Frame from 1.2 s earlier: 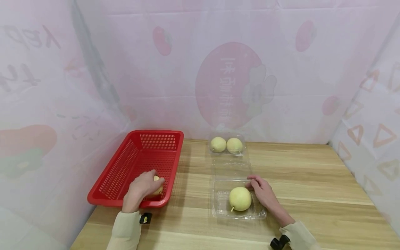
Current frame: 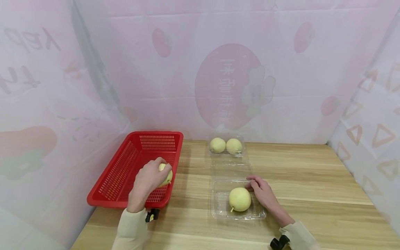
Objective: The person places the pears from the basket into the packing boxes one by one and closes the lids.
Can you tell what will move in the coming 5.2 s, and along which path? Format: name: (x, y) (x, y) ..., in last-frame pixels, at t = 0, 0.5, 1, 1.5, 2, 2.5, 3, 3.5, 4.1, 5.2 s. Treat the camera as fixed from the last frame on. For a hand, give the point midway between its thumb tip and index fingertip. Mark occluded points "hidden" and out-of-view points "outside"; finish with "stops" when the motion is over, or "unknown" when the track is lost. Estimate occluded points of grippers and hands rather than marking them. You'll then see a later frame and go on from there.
yellow pear: (163, 175) (170, 175) (183, 176) (199, 173) (208, 177) (219, 184) (226, 192) (229, 198) (226, 200) (225, 200)
left hand: (163, 166) (170, 165) (184, 165) (200, 164) (210, 168) (220, 176) (229, 184) (233, 189) (232, 193) (222, 182)

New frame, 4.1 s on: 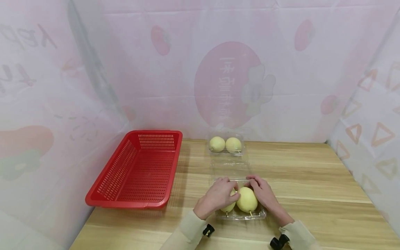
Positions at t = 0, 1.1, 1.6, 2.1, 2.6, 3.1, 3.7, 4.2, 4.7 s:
left hand: (232, 192) (222, 181) (210, 177) (208, 181) (207, 178) (210, 179) (211, 176) (211, 173) (213, 178)

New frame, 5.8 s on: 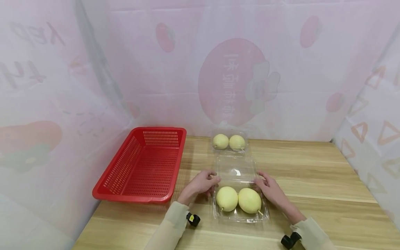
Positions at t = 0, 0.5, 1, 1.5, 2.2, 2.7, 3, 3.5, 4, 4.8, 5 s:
yellow pear: (227, 199) (227, 198) (226, 197) (226, 195) (225, 189) (225, 186) stops
yellow pear: (249, 201) (249, 200) (249, 199) (248, 197) (247, 192) (246, 188) stops
clear plastic clamshell box: (240, 201) (240, 200) (239, 199) (238, 197) (237, 192) (237, 189) stops
left hand: (214, 177) (213, 175) (212, 173) (211, 173) (210, 169) (209, 165) (207, 161) (209, 164) (208, 166) (209, 172) (209, 175)
right hand: (250, 175) (251, 174) (252, 175) (252, 175) (252, 172) (252, 170) (253, 167) (254, 166) (254, 167) (251, 174) (252, 176)

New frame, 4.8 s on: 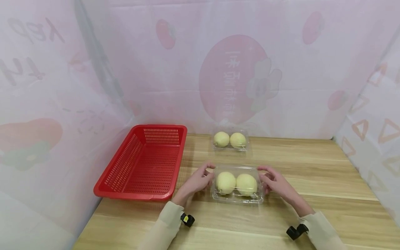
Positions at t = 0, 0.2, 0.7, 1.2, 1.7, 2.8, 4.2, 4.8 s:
yellow pear: (226, 183) (226, 183) (226, 183) (226, 183) (226, 183) (226, 182) (225, 166) (225, 166)
yellow pear: (246, 185) (246, 185) (246, 185) (246, 185) (246, 185) (246, 184) (244, 168) (243, 168)
clear plastic clamshell box: (237, 185) (238, 185) (237, 185) (237, 185) (236, 185) (236, 184) (235, 168) (235, 168)
left hand: (210, 170) (210, 173) (209, 179) (210, 181) (210, 181) (209, 180) (210, 165) (213, 161)
right hand: (252, 172) (252, 174) (253, 179) (253, 186) (254, 190) (253, 189) (250, 174) (252, 174)

